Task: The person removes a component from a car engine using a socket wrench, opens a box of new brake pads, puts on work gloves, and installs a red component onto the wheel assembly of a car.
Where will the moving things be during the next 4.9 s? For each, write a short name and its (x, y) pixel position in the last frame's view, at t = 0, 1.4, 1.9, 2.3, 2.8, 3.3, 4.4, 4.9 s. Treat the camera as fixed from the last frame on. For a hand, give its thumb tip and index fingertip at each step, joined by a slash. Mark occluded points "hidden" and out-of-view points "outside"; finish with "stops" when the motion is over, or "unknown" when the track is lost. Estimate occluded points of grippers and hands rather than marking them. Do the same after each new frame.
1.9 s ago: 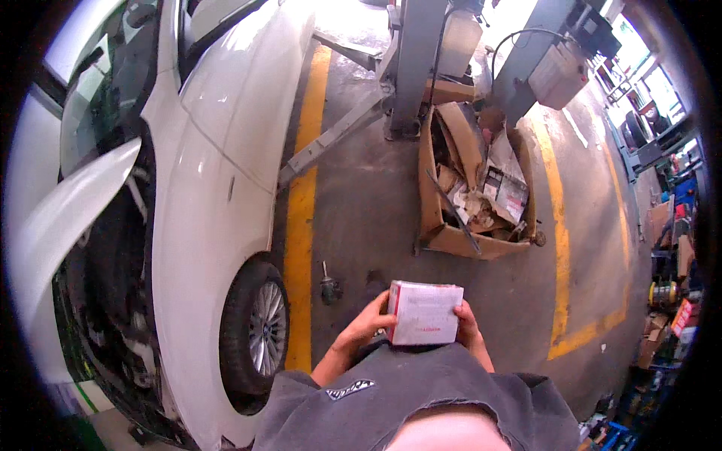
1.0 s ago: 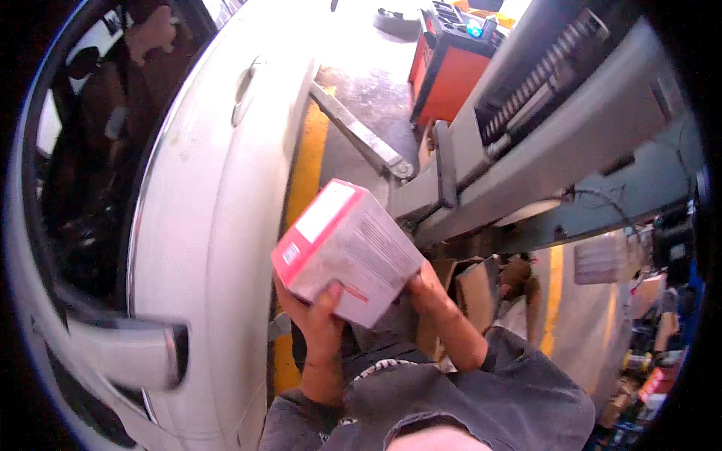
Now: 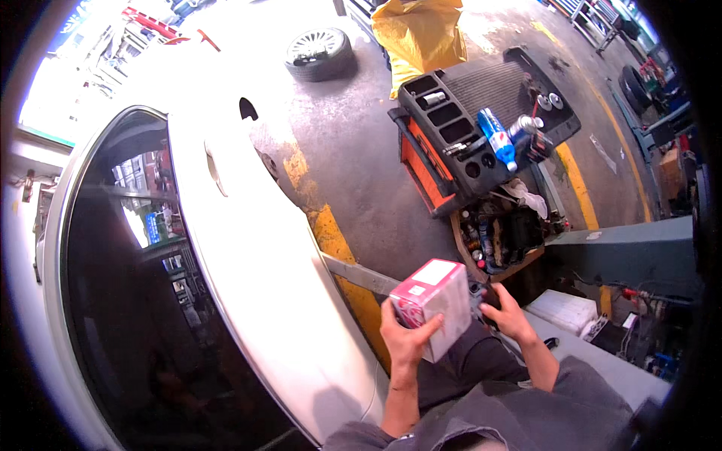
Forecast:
red and white brake pad box: (432, 304) (248, 30) (188, 36) (163, 61) (150, 70) (138, 72) (99, 152) (91, 178)
small dark metal tool: (491, 298) hidden (195, 25) (160, 56) (143, 72) (150, 71) (98, 151) (88, 177)
left hand: (440, 315)/(408, 295) (251, 33)/(250, 21) (182, 36)/(180, 50) (162, 60)/(158, 70) (149, 70)/(145, 80) (137, 71)/(135, 81) (100, 147)/(99, 158) (91, 173)/(91, 184)
right hand: (484, 309)/(486, 293) (264, 17)/(260, 27) (195, 25)/(194, 29) (162, 53)/(159, 55) (146, 67)/(143, 70) (150, 70)/(149, 72) (98, 147)/(96, 150) (87, 178)/(86, 180)

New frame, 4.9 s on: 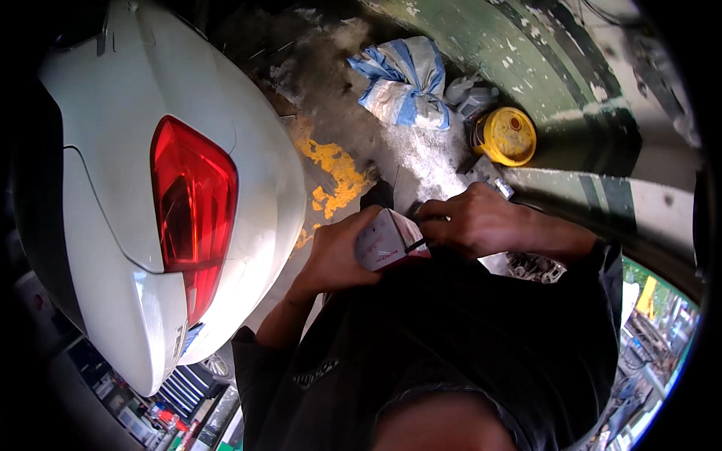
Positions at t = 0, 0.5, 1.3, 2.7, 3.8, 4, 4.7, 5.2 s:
red and white brake pad box: (390, 239) (354, 145) (376, 122) (282, 61) (291, 90) stops
small dark metal tool: (416, 244) (365, 131) (414, 4) (313, 31) hidden hidden (260, 50) (260, 50)
yellow and green handled screwdriver: hidden hidden hidden (259, 54) (259, 54) (261, 49) (275, 69) (276, 69)
left hand: (379, 269)/(378, 207) (353, 178)/(338, 124) (394, 147)/(349, 118) (288, 62)/(269, 66) (297, 88)/(284, 97) (298, 86)/(287, 99) stops
right hand: (448, 237)/(432, 227) (405, 133)/(390, 122) (412, 8)/(414, 10) (318, 28)/(318, 28) (266, 57)/(262, 54) (266, 50)/(264, 48) (281, 63)/(277, 70) (281, 63)/(277, 70)

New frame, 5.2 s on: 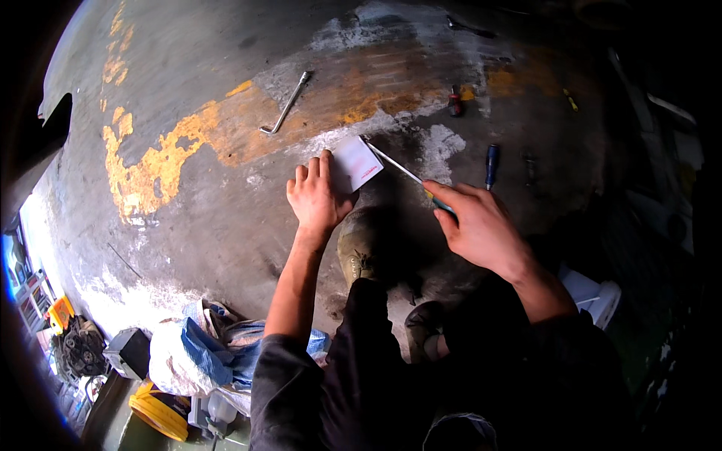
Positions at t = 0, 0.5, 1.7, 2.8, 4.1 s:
red and white brake pad box: (354, 165) (336, 156) (327, 171) (347, 167) (335, 150)
yellow and green handled screwdriver: (429, 193) (463, 228) (343, 144) (427, 205) (451, 213)
left hand: (344, 196)/(325, 150) (332, 173)/(310, 154) (359, 179)/(292, 163) (343, 205)/(322, 136) (355, 163)/(290, 146)
right hand: (441, 211)/(429, 183) (474, 257)/(462, 226) (377, 159)/(362, 149) (430, 219)/(424, 196) (453, 230)/(458, 214)

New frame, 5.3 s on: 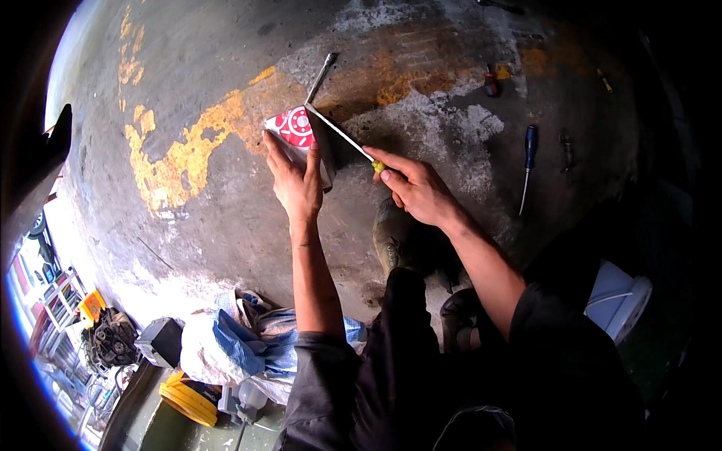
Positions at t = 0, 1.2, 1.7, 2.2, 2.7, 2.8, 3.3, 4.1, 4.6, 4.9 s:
red and white brake pad box: (300, 142) (296, 147) (301, 146) (299, 144) (305, 142) (304, 141) (309, 136) (387, 145) (328, 157) (359, 175)
yellow and green handled screwdriver: (378, 165) (378, 170) (397, 224) (436, 220) (467, 216) stops
clear plastic wrap: hidden hidden hidden hidden hidden hidden (288, 128) (280, 208) (270, 224) (270, 224)
left hand: (315, 145)/(261, 134) (294, 147)/(261, 132) (292, 146)/(261, 130) (301, 144)/(267, 134) (321, 134)/(265, 110) (316, 153)/(276, 129) (281, 147)/(272, 150) (229, 250)/(220, 244) (317, 170)/(312, 162) (338, 191)/(336, 187)
right hand: (384, 177)/(370, 151) (383, 180)/(368, 154) (410, 249)/(392, 237) (393, 194)/(402, 170) (327, 264)/(330, 264) (320, 270)/(314, 266) (300, 182)/(333, 112) (409, 162)/(422, 136) (356, 202)/(347, 184) (366, 177)/(392, 122)

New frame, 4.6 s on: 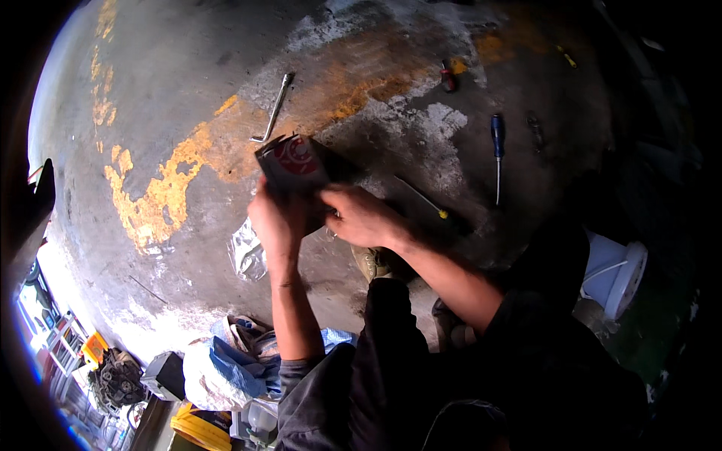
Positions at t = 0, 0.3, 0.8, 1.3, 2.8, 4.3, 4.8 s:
red and white brake pad box: (294, 175) (325, 190) (321, 188) (334, 180) (279, 202) (253, 209) (253, 209)
blue handled screwdriver: (498, 148) (498, 148) (498, 148) (498, 148) (498, 148) (449, 219) (459, 83)
plastic-wrapped brake pad set with cardboard ring: hidden hidden hidden (338, 171) (338, 179) (369, 215) (381, 227)
left hand: (286, 189)/(280, 182) (307, 207)/(305, 203) (257, 241)/(254, 232) (257, 239)/(255, 232) (215, 278)/(213, 280) (344, 212)/(368, 173) (368, 239)/(378, 192)
right hand: (326, 215)/(316, 199) (334, 189)/(351, 132) (345, 181)/(345, 140) (378, 140)/(361, 101) (370, 174)/(339, 167) (397, 219)/(412, 214) (443, 67)/(448, 72)

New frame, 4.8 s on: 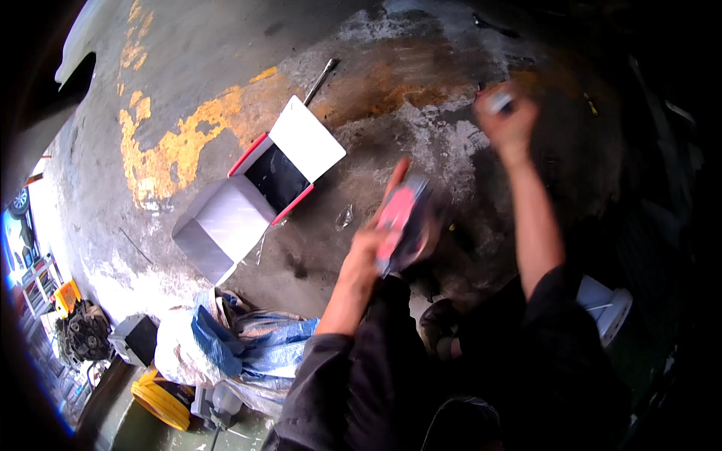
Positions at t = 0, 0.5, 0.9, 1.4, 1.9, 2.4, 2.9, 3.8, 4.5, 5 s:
blue handled screwdriver: (501, 106) (457, 175) stops
plastic-wrapped brake pad set with cardboard ring: (404, 222) (376, 236) (380, 238) (366, 247) (368, 254) (370, 247) (388, 223) (389, 216) (415, 207) (421, 204)
left hand: (392, 229)/(406, 189) (369, 250)/(376, 169) (361, 253)/(384, 189) (342, 261)/(376, 211) (358, 244)/(369, 230) (361, 224)/(364, 235) (364, 218)/(373, 202) (335, 195)/(356, 189) (396, 228)/(380, 198) (406, 211)/(392, 165)
right hand: (491, 88)/(494, 94) (401, 203)/(396, 184) (421, 205)/(419, 215) (396, 228)/(402, 214) (397, 254)/(400, 246) (392, 258)/(394, 256) (432, 215)/(444, 165) (442, 204)/(412, 194) (452, 201)/(434, 189) (453, 196)/(428, 190)

